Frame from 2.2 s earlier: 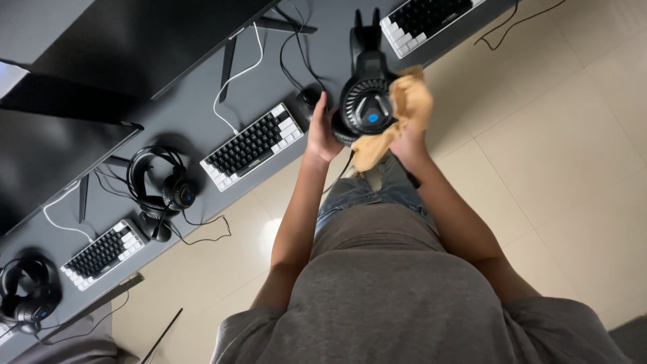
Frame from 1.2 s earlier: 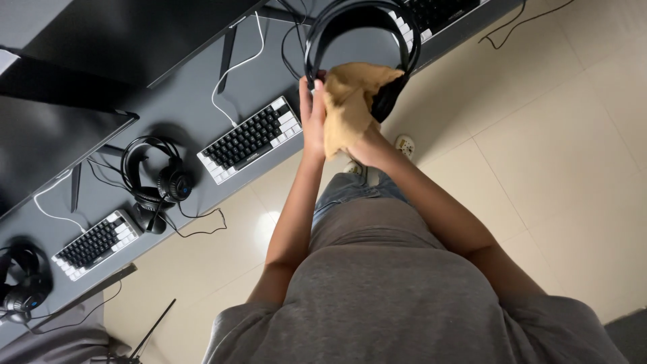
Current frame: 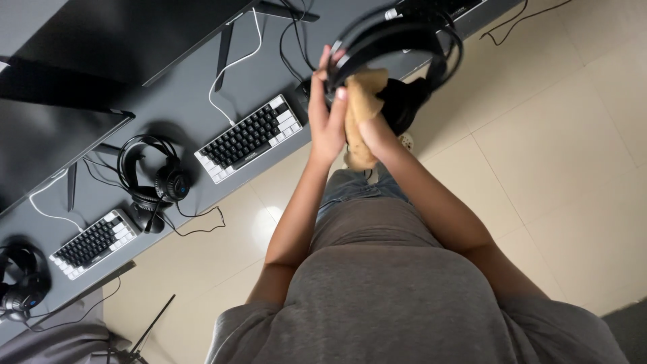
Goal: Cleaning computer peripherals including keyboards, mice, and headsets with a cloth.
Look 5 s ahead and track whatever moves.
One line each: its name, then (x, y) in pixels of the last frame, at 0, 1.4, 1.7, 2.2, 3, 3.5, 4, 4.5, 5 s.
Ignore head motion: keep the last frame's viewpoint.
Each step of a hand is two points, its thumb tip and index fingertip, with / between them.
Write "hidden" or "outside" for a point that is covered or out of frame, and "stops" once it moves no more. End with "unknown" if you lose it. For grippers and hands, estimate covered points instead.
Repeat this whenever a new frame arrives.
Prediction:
black gaming headset: (389, 66) (377, 97) (372, 96) (373, 106) (374, 102) (368, 120) (369, 123) (376, 104) (383, 110)
tan cleaning cloth: (362, 111) (372, 92) (371, 86) (374, 93) (374, 87) (369, 109) (382, 109) (377, 104) (393, 93)
left hand: (344, 86)/(335, 58) (361, 119)/(344, 91) (360, 115)/(349, 96) (358, 120)/(348, 101) (364, 122)/(352, 97) (367, 131)/(357, 98) (370, 135)/(366, 110) (383, 128)/(369, 91) (406, 120)/(379, 94)
right hand: (343, 81)/(336, 79) (356, 120)/(354, 101) (373, 104)/(374, 94) (372, 107)/(380, 99) (374, 112)/(367, 91) (364, 111)/(356, 83) (368, 103)/(369, 87) (371, 101)/(364, 74) (383, 95)/(371, 74)

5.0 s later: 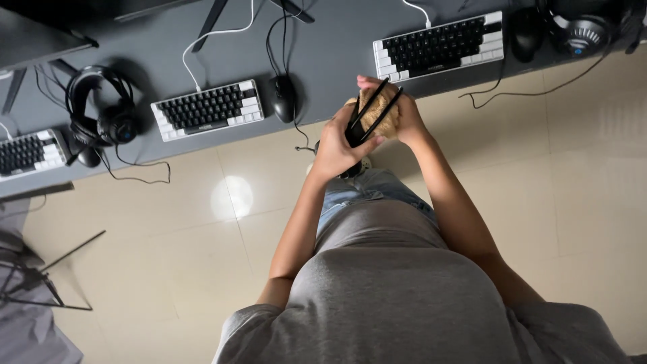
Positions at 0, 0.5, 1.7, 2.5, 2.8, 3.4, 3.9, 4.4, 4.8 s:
black gaming headset: (364, 123) (359, 131) (333, 132) (288, 104) (293, 101) (294, 81) (301, 71) (302, 72) (308, 66)
tan cleaning cloth: (378, 111) (369, 117) (354, 124) (363, 128) (351, 130) (356, 122) (344, 124) (345, 142) (351, 141)
left hand: (382, 141)/(365, 108) (375, 145)/(356, 121) (330, 148)/(321, 119) (278, 112)/(264, 102) (287, 98)/(276, 88) (329, 107)/(303, 83) (336, 97)/(318, 61) (329, 111)/(324, 104) (324, 109)/(324, 98)
right hand: (369, 109)/(364, 86) (374, 100)/(356, 92) (369, 120)/(364, 118) (358, 121)/(348, 115) (339, 131)/(333, 114) (344, 105)/(344, 95) (330, 116)/(344, 83) (334, 117)/(344, 93) (341, 123)/(342, 109)

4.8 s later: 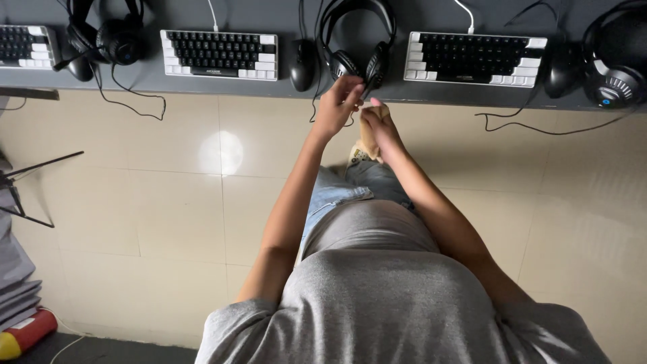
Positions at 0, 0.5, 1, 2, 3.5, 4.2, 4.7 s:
black gaming headset: (357, 42) (425, 17) stops
tan cleaning cloth: (370, 133) (327, 148) (245, 210) (173, 250) (258, 81) outside outside
left hand: (356, 93)/(359, 82) (322, 158)/(314, 132) (240, 213)/(233, 205) (173, 232)/(169, 231) (247, 41)/(232, 12) outside (280, 2)/(279, 4)
right hand: (367, 113)/(372, 99) (328, 152)/(318, 130) (256, 203)/(246, 192) (229, 209)/(219, 195) (284, 78)/(265, 69) outside outside

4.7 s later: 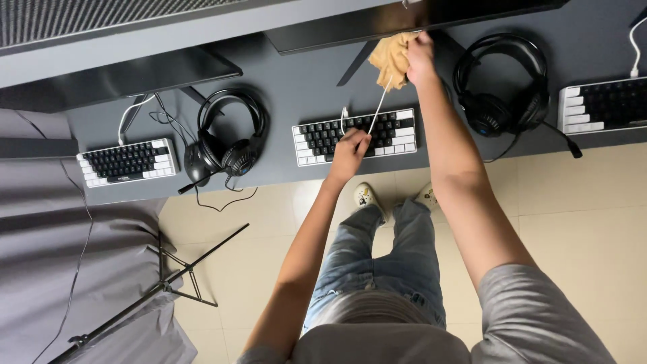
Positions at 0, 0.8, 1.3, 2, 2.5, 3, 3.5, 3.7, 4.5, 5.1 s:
tan cleaning cloth: (392, 59) (368, 109) (377, 151) (366, 118) (361, 119) (351, 140) (366, 172) (334, 181) (350, 188) (362, 190)
black and white keyboard: (355, 138) (355, 138) (355, 138) (355, 138) (377, 134) (362, 141) (362, 157) (363, 159) (361, 158) (358, 152)
left hand: (369, 138)/(367, 138) (342, 129)/(344, 122) (382, 113)/(378, 108) (376, 86)/(380, 81) (357, 100)/(347, 82) (316, 177)/(308, 166) (331, 202)/(314, 185) (341, 215)/(329, 199) (331, 206)/(335, 179) (308, 181)/(345, 156)
right hand: (408, 34)/(405, 29) (378, 96)/(365, 92) (369, 133)/(367, 122) (364, 105)/(363, 98) (367, 115)/(364, 109) (358, 135)/(357, 127) (378, 176)/(378, 158) (349, 190)/(349, 172) (351, 211)/(350, 200) (342, 223)/(345, 224)

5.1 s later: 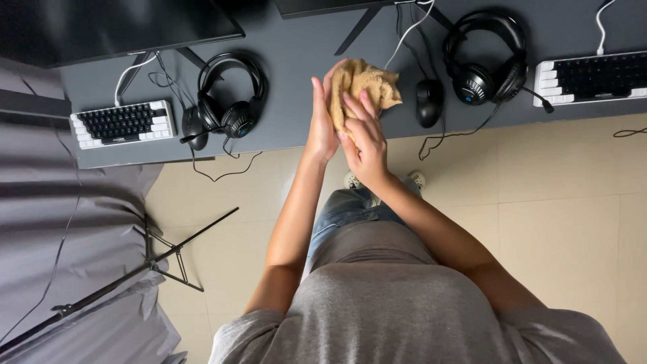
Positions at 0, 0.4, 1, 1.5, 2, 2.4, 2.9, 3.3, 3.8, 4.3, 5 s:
tan cleaning cloth: (362, 91) (339, 105) (343, 106) (343, 123) (394, 81) (396, 95) (381, 71) (358, 93) (343, 112) (328, 120) (370, 105)
black and white keyboard: (356, 103) (344, 108) (335, 114) (335, 111) (338, 112) (333, 125) (336, 131) (342, 129) (348, 117) (353, 122) (346, 118)
left hand: (311, 80)/(346, 62) (294, 83)/(330, 64) (320, 97)/(321, 82) (321, 113)/(310, 104) (301, 148)/(300, 126) (287, 154)/(287, 120) (292, 152)/(293, 114) (313, 144)/(312, 107) (318, 107)/(324, 97) (310, 107)/(322, 98) (297, 101)/(314, 100)
right hand: (343, 129)/(346, 128) (333, 145)/(337, 139) (348, 136)/(358, 120) (333, 154)/(340, 138) (389, 96)/(405, 76) (398, 78)/(395, 69) (363, 85)/(367, 80) (352, 104)/(352, 94) (331, 155)/(333, 124) (321, 99)/(324, 67) (365, 126)/(363, 104)

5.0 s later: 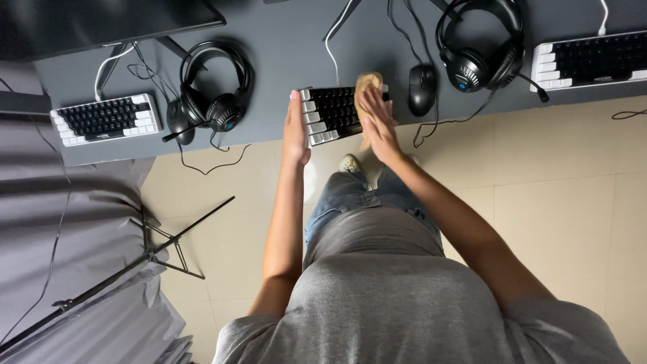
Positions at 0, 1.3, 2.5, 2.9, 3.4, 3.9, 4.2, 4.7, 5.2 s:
tan cleaning cloth: (368, 96) (353, 86) (356, 107) (357, 100) (369, 93) (376, 82) (384, 79) (417, 89) (416, 99)
black and white keyboard: (344, 113) (345, 114) (348, 115) (346, 115) (343, 115) (338, 108) (335, 106) (335, 102) (325, 100)
left hand: (292, 96)/(310, 93) (285, 102)/(309, 95) (288, 105)/(311, 97) (290, 102)/(312, 97) (287, 104)/(304, 100) (279, 106)/(296, 101) (274, 106)/(281, 103) (278, 104)/(274, 96) (351, 108)/(331, 72)
right hand: (363, 119)/(361, 95) (350, 117)/(342, 77) (358, 129)/(357, 100) (328, 125)/(322, 95) (364, 110)/(358, 86) (389, 76)/(396, 58) (392, 86)/(402, 74) (451, 85)/(437, 71) (429, 106)/(434, 75)

